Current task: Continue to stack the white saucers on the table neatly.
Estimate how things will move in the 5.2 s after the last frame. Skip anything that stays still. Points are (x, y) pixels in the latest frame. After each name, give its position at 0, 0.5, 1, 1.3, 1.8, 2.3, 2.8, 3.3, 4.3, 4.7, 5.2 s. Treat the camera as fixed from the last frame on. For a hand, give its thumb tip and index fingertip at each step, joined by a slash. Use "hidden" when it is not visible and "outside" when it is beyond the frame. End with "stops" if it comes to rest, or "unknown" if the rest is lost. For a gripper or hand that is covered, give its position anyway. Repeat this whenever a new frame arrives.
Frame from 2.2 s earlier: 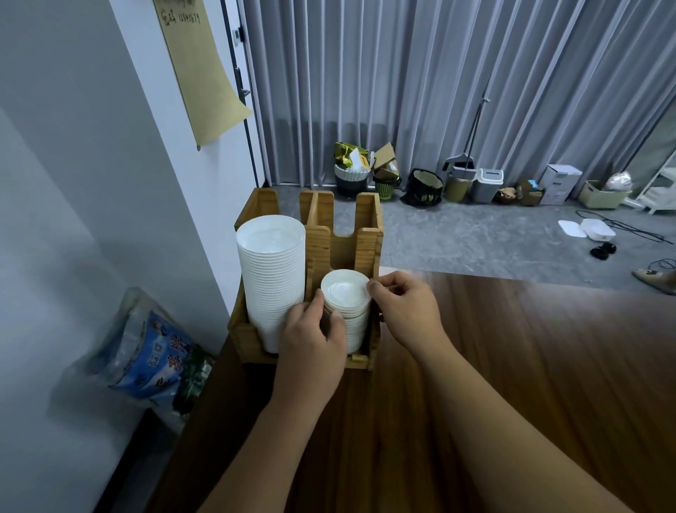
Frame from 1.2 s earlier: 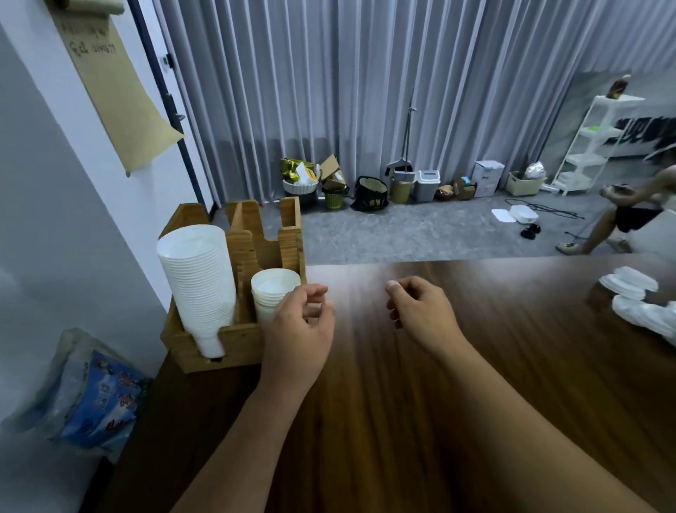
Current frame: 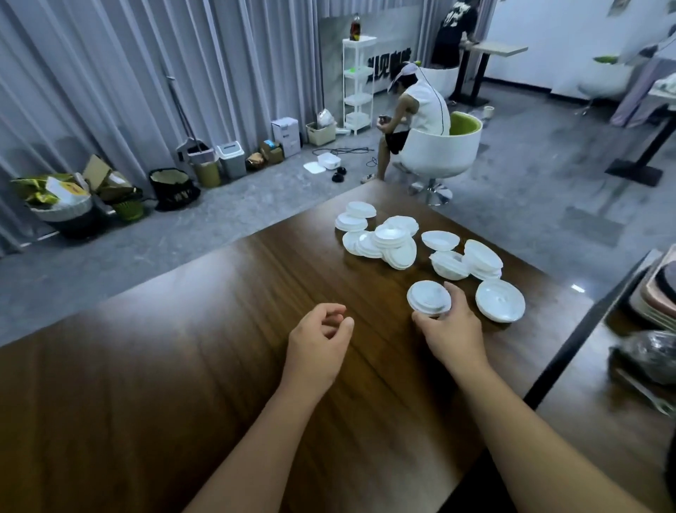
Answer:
white saucer: (429, 297) (420, 300) (395, 299) (373, 309) (368, 310) (343, 317) (328, 319) (318, 330) (332, 333) (319, 324) (334, 331)
white saucer: (500, 300) (500, 300) (500, 300) (500, 300) (475, 301) (400, 302) (392, 301) (367, 301) (332, 331) hidden hidden
white saucer: hidden hidden hidden hidden hidden hidden hidden hidden (392, 308) (389, 309) (351, 320)
left hand: (346, 316)/(343, 308) (339, 316)/(341, 315) (364, 304)/(350, 290) (359, 305)/(355, 304) (355, 309)/(351, 307) (329, 321)/(325, 316) (324, 332)/(306, 313) (315, 333)/(299, 309) (325, 331)/(314, 313) (308, 324)/(294, 307) (324, 319)/(318, 306)
right hand: (416, 310)/(446, 281) (408, 308)/(426, 305) (414, 288)/(409, 293) (438, 299)/(437, 301) (465, 314)/(465, 310) (402, 312)/(406, 319) (396, 311)/(418, 278) (368, 302)/(375, 299) (340, 323)/(345, 313) (396, 307)/(413, 295) (355, 308)/(359, 309)

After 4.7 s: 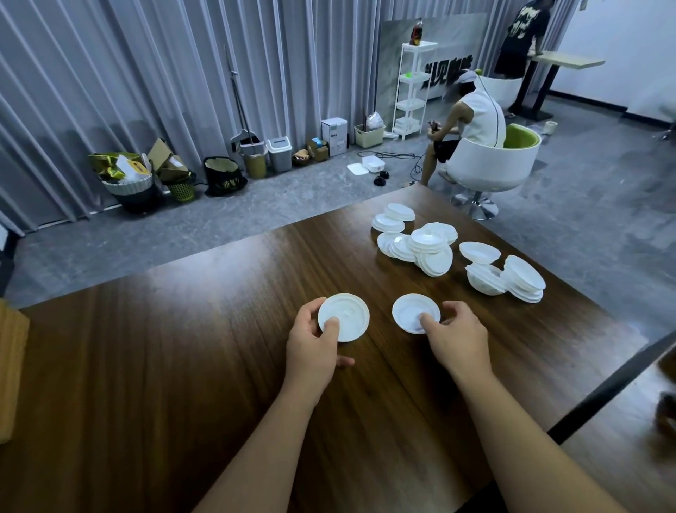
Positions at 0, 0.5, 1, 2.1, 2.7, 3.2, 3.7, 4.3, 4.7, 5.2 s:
white saucer: (343, 317) (358, 326) (358, 327) (346, 316) (345, 318) (353, 325) (351, 314) (349, 316) stops
white saucer: (416, 313) (376, 318) (358, 326) hidden hidden hidden hidden hidden hidden hidden
white saucer: (427, 239) (427, 239) (427, 239) (390, 270) (376, 307) (356, 311) (351, 315) (348, 316) stops
white saucer: hidden hidden hidden hidden (421, 260) (421, 260) (421, 260) (421, 260) (418, 260) (405, 273)
left hand: (332, 316)/(321, 298) (349, 313)/(344, 299) (348, 323)/(346, 304) (338, 319)/(328, 303) (337, 316)/(330, 298) (343, 320)/(334, 306) (345, 315)/(340, 300) (339, 317)/(334, 307) (337, 318)/(331, 308) (334, 318)/(327, 308)
right hand: (424, 313)/(443, 303) (382, 306)/(385, 308) (364, 315)/(375, 309) (400, 255)/(395, 265) (379, 313)/(381, 273) (368, 304)/(370, 274) (361, 307)/(350, 280) (365, 287)/(374, 278) (413, 275)/(425, 253) (417, 272)/(410, 289)

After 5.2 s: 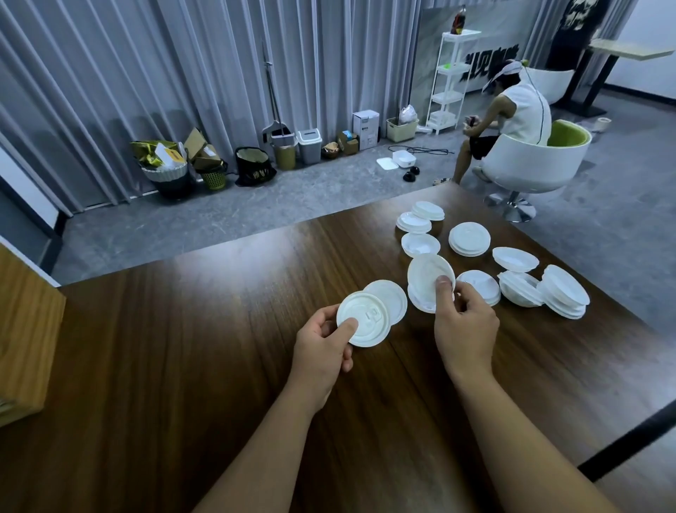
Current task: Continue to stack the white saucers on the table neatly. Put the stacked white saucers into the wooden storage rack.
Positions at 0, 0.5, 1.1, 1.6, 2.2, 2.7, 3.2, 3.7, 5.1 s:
white saucer: (363, 319) (336, 335) (223, 372) (155, 398) outside outside outside outside hidden
white saucer: (363, 319) (337, 334) hidden hidden hidden hidden hidden hidden hidden
white saucer: (431, 278) (372, 322) (216, 375) (145, 403) outside outside outside outside hidden
left hand: (353, 320)/(347, 308) (328, 338)/(317, 325) (208, 375)/(204, 364) (146, 398)/(147, 377) outside outside outside outside (338, 305)/(334, 307)
right hand: (444, 278)/(435, 296) (383, 309)/(386, 300) (245, 368)/(262, 378) (171, 386)/(184, 376) (34, 381)/(28, 371) outside outside outside (389, 317)/(410, 294)

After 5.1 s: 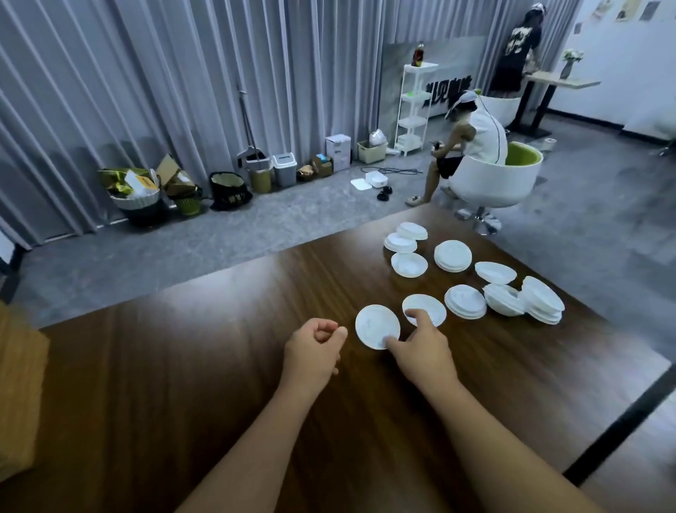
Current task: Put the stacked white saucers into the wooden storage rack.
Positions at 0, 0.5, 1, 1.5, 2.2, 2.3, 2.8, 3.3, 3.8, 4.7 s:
white saucer: (377, 327) (373, 326) (352, 319) (349, 323) (349, 321) (350, 320) (355, 324) (358, 319) (348, 314) (348, 309)
white saucer: (425, 309) (425, 309) (404, 306) (389, 317) (357, 319) (354, 319) hidden hidden hidden hidden
white saucer: (409, 264) (409, 264) (409, 264) (409, 264) (409, 264) (409, 264) (409, 264) (409, 264) (409, 264) (364, 308)
left hand: (340, 327)/(336, 329) (367, 325)/(368, 317) (346, 316)/(331, 301) (347, 312)/(342, 301) (346, 307)/(339, 296) (349, 308)/(341, 296) (356, 318)/(344, 302) (350, 320)/(345, 307) (343, 318)/(337, 306) (339, 308)/(333, 292)
right hand: (389, 335)/(406, 311) (380, 330)/(396, 337) (410, 312)/(419, 315) (395, 302)/(397, 301) (374, 309)/(370, 306) (373, 308)/(369, 304) (368, 315)/(369, 312) (367, 320)/(372, 309) (385, 290)/(396, 275) (369, 308)/(378, 292)

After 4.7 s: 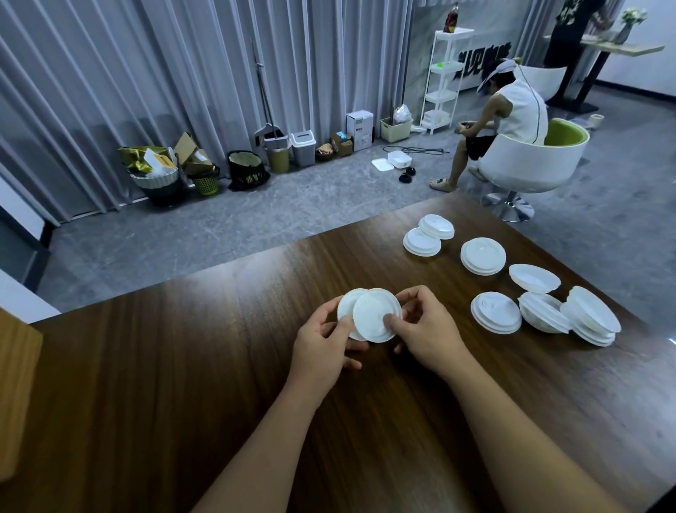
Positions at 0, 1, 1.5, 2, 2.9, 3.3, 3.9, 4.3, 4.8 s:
white saucer: (358, 314) (354, 315) (348, 312) (348, 302) (379, 246) (388, 254) (369, 251) (361, 245) (355, 246)
white saucer: (377, 315) (353, 314) (347, 311) (348, 301) hidden hidden hidden hidden hidden
white saucer: (421, 242) (418, 242) (394, 295) (400, 293) (393, 253) (387, 251) (367, 249) (360, 244) (353, 245)
white saucer: (436, 226) (436, 226) (436, 226) (436, 226) (436, 226) (436, 226) (436, 226) (412, 245) (397, 242)
left hand: (347, 315)/(342, 296) (342, 317)/(336, 301) (337, 314)/(331, 299) (336, 304)/(329, 291) (368, 242)/(365, 229) (376, 252)/(374, 235) (365, 253)/(358, 239) (356, 249)/(349, 235) (348, 248)/(339, 233)
right hand: (382, 316)/(394, 299) (404, 265)/(422, 235) (373, 301)/(401, 282) (405, 282)/(402, 284) (401, 253)/(408, 259) (397, 250)/(406, 247) (406, 251)/(422, 224) (402, 246)/(419, 242) (390, 249)/(401, 243)

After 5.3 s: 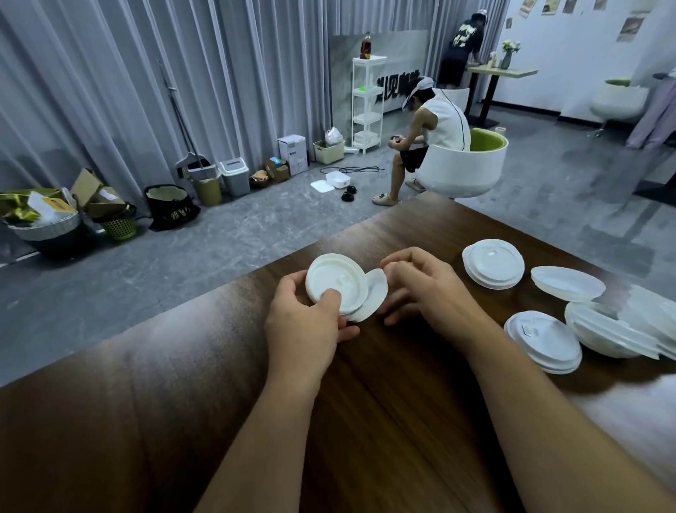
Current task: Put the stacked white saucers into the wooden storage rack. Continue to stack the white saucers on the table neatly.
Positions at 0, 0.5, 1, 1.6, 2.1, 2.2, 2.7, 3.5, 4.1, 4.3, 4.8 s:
white saucer: (336, 283) (315, 277) (364, 287) (346, 276) (331, 279) (327, 278) (187, 382) hidden hidden hidden hidden
white saucer: (336, 283) (315, 277) hidden hidden hidden hidden hidden hidden hidden hidden hidden
white saucer: (368, 295) (378, 264) (367, 282) (345, 276) (329, 279) (326, 278) (189, 380) hidden hidden hidden hidden
left hand: (327, 289)/(309, 268) (310, 281)/(287, 266) (358, 274)/(348, 262) (335, 276)/(320, 256) (311, 269)/(302, 253) (306, 267)/(297, 251) (128, 405)/(136, 384) unknown
right hand: (386, 270)/(379, 270) (387, 279)/(394, 249) (369, 267)/(375, 245) (358, 276)/(358, 255) (360, 271)/(350, 261) (354, 271)/(342, 260) (241, 384)/(244, 357) unknown

